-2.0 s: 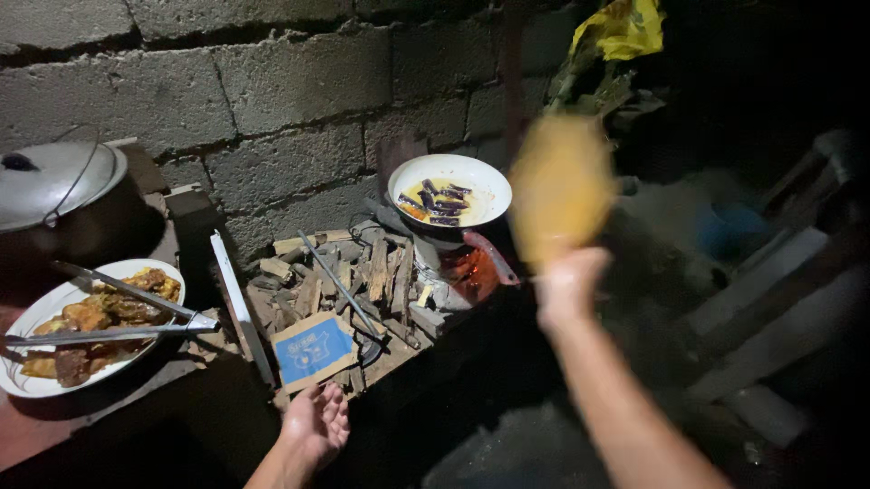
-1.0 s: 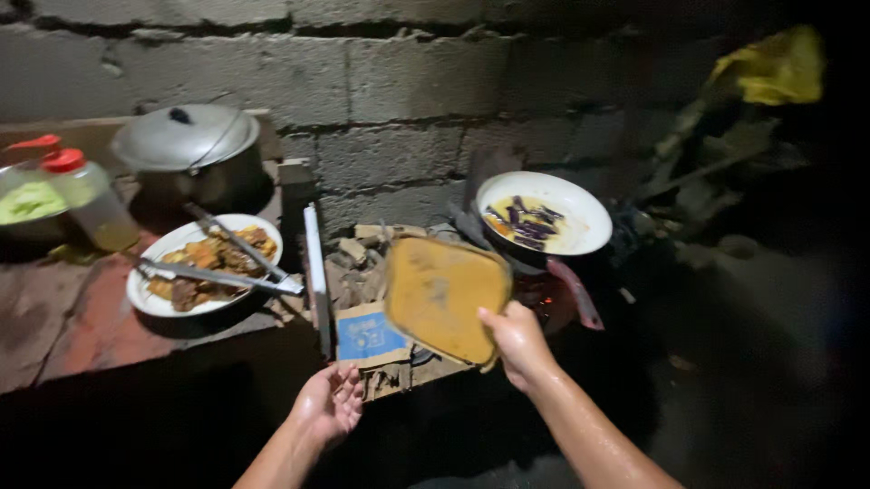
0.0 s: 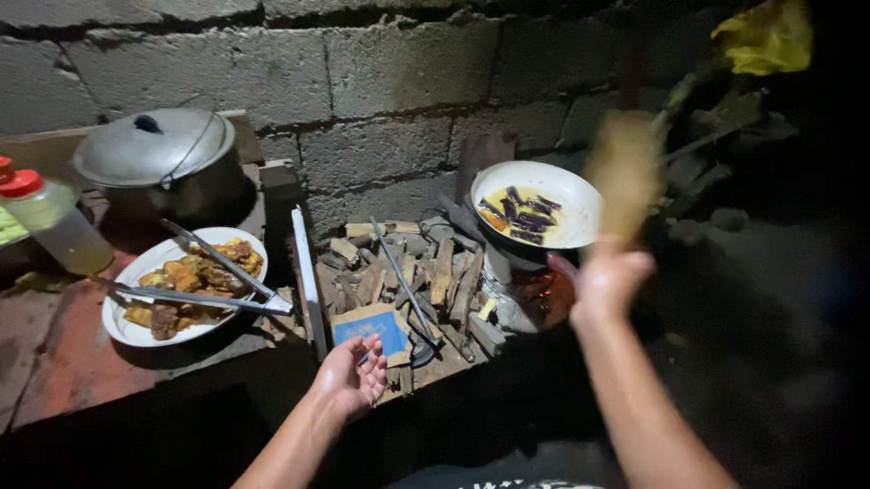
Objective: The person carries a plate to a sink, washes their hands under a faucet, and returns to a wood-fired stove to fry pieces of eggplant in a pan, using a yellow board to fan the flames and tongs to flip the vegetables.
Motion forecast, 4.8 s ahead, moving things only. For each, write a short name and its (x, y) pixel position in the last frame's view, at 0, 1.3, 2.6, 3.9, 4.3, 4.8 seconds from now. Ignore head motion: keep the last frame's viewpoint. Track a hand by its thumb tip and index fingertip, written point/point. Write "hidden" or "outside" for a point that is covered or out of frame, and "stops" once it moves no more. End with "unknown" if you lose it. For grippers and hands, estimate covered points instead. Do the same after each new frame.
yellow board: (624, 177) (414, 311) (370, 306) stops
silver kitchen tongs: (211, 283) (211, 283) (263, 216) (540, 239) (572, 241) (561, 226)
left hand: (361, 338)/(375, 339) (118, 341)/(143, 331) (133, 340)/(155, 333) (347, 272)/(366, 272) (349, 270)/(367, 270) (355, 269)/(372, 266)
right hand: (603, 236)/(596, 245) (400, 310)/(392, 300) (297, 294)/(313, 274) (568, 261)/(581, 259) (601, 262)/(602, 278) (595, 255)/(599, 270)

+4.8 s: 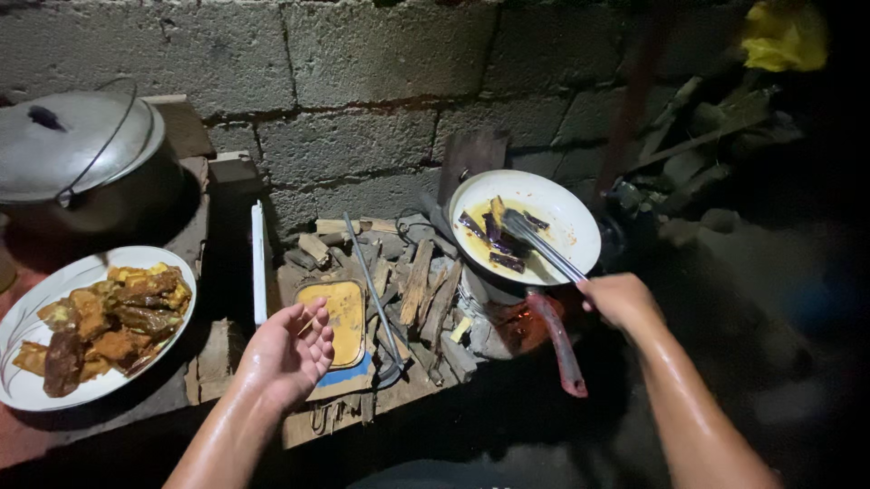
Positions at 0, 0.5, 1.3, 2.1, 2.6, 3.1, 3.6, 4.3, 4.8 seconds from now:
silver kitchen tongs: (544, 249) (511, 240) (514, 226) (545, 234) (545, 236) (534, 200) (411, 295) (416, 307) (406, 310)
white frying pan with red handle: (525, 228) (525, 228) (525, 228) (525, 228) (525, 228) (525, 228) (525, 228) (532, 226) (615, 193)
fried eggplant pieces: (502, 235) (505, 238) (506, 236) (518, 235) (525, 233) (532, 230) (532, 230) (530, 237) (600, 204)
left hand: (301, 307)/(323, 303) (288, 312)/(311, 309) (307, 312)/(329, 309) (346, 308)/(367, 307) (374, 310)/(391, 308) (445, 293)/(455, 303) (456, 291)/(465, 298) (413, 317)/(430, 344) (404, 327)/(418, 350)
right hand: (580, 285)/(583, 300) (541, 252)/(556, 247) (546, 250)/(562, 255) (575, 258)/(588, 260) (576, 255)/(589, 255) (561, 240)/(578, 243) (532, 315)/(576, 277) (564, 299)/(566, 330) (637, 286)/(646, 302)

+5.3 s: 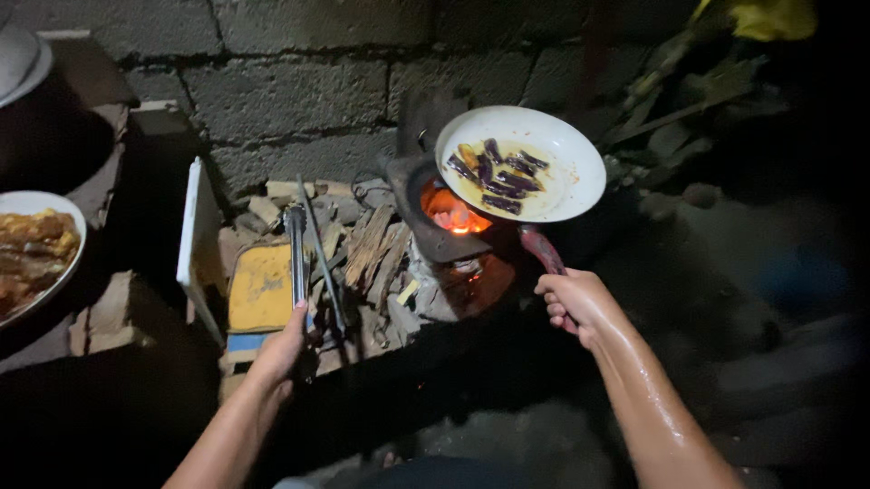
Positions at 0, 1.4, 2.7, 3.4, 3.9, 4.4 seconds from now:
yellow board: (264, 287) (264, 287) (264, 287) (264, 287) (269, 296) (310, 210)
silver kitchen tongs: (299, 272) (287, 304) outside (51, 298) stops
white frying pan with red handle: (521, 164) (487, 187) stops
blue and brown cardboard piece: (245, 346) (245, 346) (245, 346) (245, 346) (245, 346) (278, 281)
fried eggplant pieces: (496, 175) (466, 191) stops
left hand: (300, 304)/(320, 324) (294, 335)/(265, 331) (74, 344)/outside (257, 390)/(262, 349) (259, 449)/(265, 425) (265, 443)/(261, 429)
right hand: (538, 288)/(543, 282) (460, 295)/(475, 270) (30, 264)/(31, 248) (360, 328)/(368, 324) (299, 323)/(320, 322) (342, 237)/(346, 224)

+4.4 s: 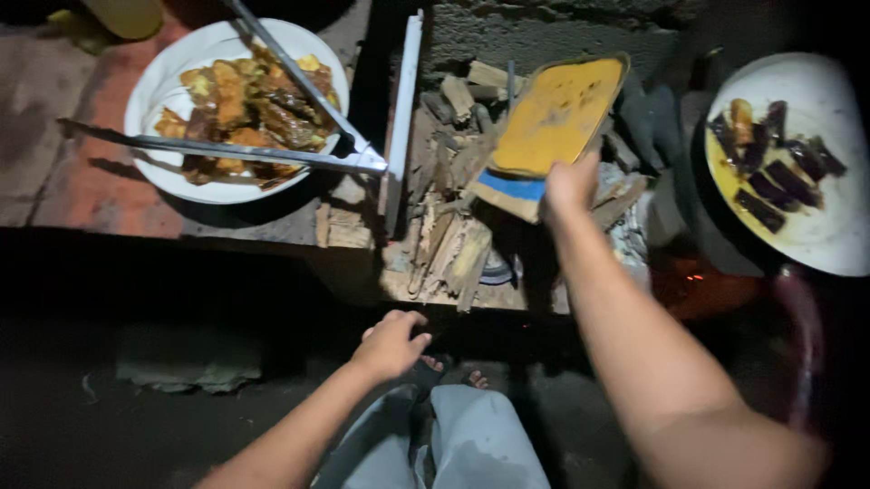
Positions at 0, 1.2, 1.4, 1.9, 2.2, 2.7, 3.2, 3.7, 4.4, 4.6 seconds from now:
yellow board: (557, 117) (452, 195) (473, 178) (495, 170) (493, 173) (474, 180) (504, 201) stops
white frying pan with red handle: (795, 166) (795, 166) (795, 166) (795, 166) (795, 166) (795, 166) (795, 166) (788, 191) outside outside
blue and brown cardboard piece: (510, 193) (478, 263) stops
short pale piece of firewood: (457, 96) (457, 96) (457, 96) (469, 95) (473, 92) (510, 101) (619, 173) (580, 155) (722, 154) (717, 190)
fried eggplant pieces: (771, 160) (771, 160) (771, 160) (771, 160) (771, 160) (771, 160) (771, 160) (767, 181) outside outside
left hand: (427, 339)/(421, 322) (446, 237)/(437, 216) (483, 189)/(456, 162) (496, 135)/(466, 124) (490, 147)/(464, 140) (490, 161)/(481, 164) (607, 196)/(610, 206) (582, 171)/(577, 195) (735, 156)/(700, 174) (739, 134)/(714, 133)
right hand: (564, 159)/(572, 144) (495, 173)/(499, 175) (489, 124)/(491, 129) (474, 96)/(472, 99) (472, 87)/(469, 90) (508, 114)/(504, 115) (642, 220)/(623, 229) (781, 326)/(764, 355) outside outside

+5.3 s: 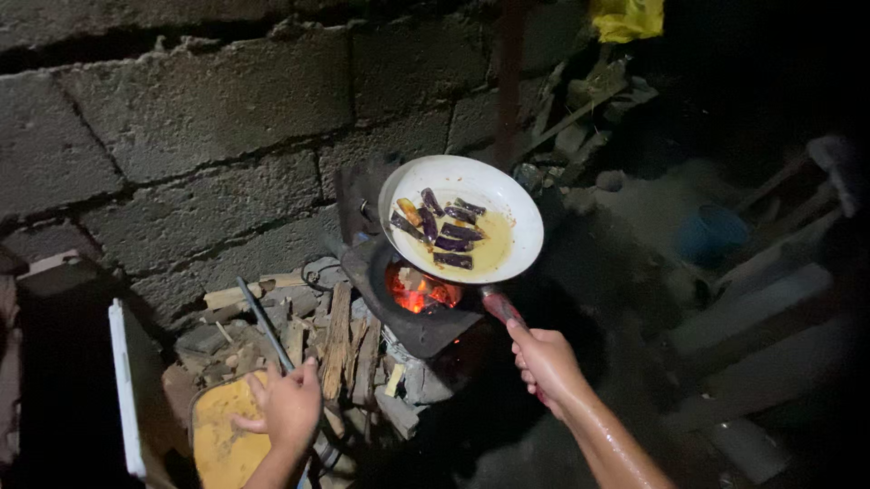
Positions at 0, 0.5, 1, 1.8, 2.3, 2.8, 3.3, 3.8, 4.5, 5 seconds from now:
white frying pan with red handle: (461, 220) (453, 226) (448, 228) (467, 214) (497, 216) (505, 219) (501, 214) (501, 218) (501, 228) (491, 236)
long dark metal fire tongs: (269, 333) (269, 333) (275, 348) (279, 326) (308, 313) (336, 269) (356, 289) (342, 281) (362, 252) (353, 255)
fried eggplant pieces: (440, 228) (429, 239) (424, 240) (443, 224) (471, 228) (480, 233) (476, 226) (474, 229) (477, 238) (463, 247)
left hand: (311, 363)/(315, 375) (303, 419)/(291, 419) (329, 417)/(327, 424) (260, 420)/(254, 407) (230, 359)/(255, 317) (303, 271)/(284, 273) (329, 254)/(329, 237) (274, 252)/(277, 262) (337, 255)/(320, 239) (348, 263)/(336, 271)
right hand: (514, 322)/(519, 351) (494, 353)/(501, 359) (497, 354)/(501, 356) (513, 345)/(521, 350) (548, 348)/(549, 349) (553, 349)/(558, 353) (552, 343)/(557, 347) (553, 345)/(560, 349) (553, 353)/(559, 356) (544, 360)/(550, 366)

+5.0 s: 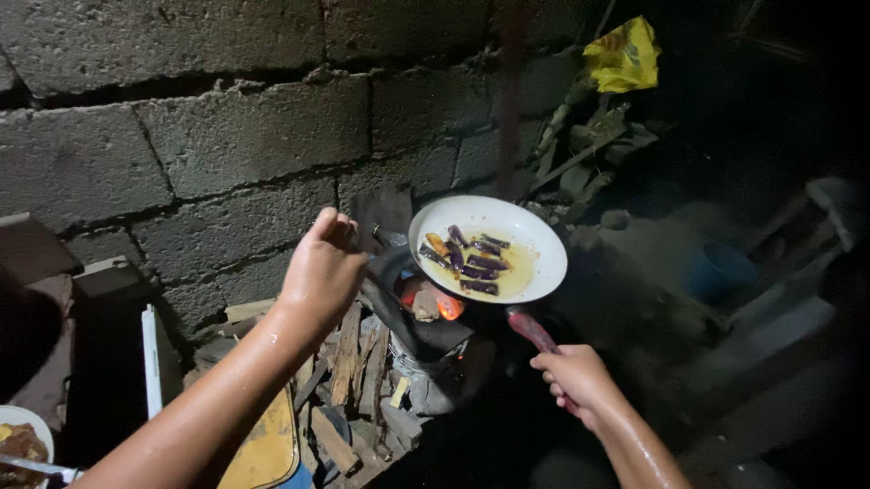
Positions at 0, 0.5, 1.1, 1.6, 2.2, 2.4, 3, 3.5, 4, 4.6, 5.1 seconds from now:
white frying pan with red handle: (488, 250) (456, 264) (447, 280) (440, 279) (437, 273) (436, 273) (448, 272) stops
long dark metal fire tongs: (374, 251) (239, 274) (274, 306) (307, 312) (276, 367) (286, 371) (288, 347) (290, 358) (274, 386) stops
fried eggplant pieces: (464, 259) (436, 274) (427, 288) (423, 286) (422, 280) (421, 280) (431, 281) stops
left hand: (366, 265)/(356, 271) (100, 278)/(98, 282) (164, 347)/(172, 356) (218, 391)/(207, 373) (268, 435)/(268, 424) (281, 436)/(281, 430) (271, 412)/(253, 407) (288, 433)/(284, 458) (295, 440)/(253, 406) outside outside
right hand: (534, 361)/(539, 366) (506, 374)/(512, 378) (488, 388)/(496, 395) (477, 381)/(490, 393) (470, 376)/(478, 389) (483, 373)/(499, 373) (454, 384)/(480, 339) (334, 414)/(345, 413) outside/(289, 441) outside outside

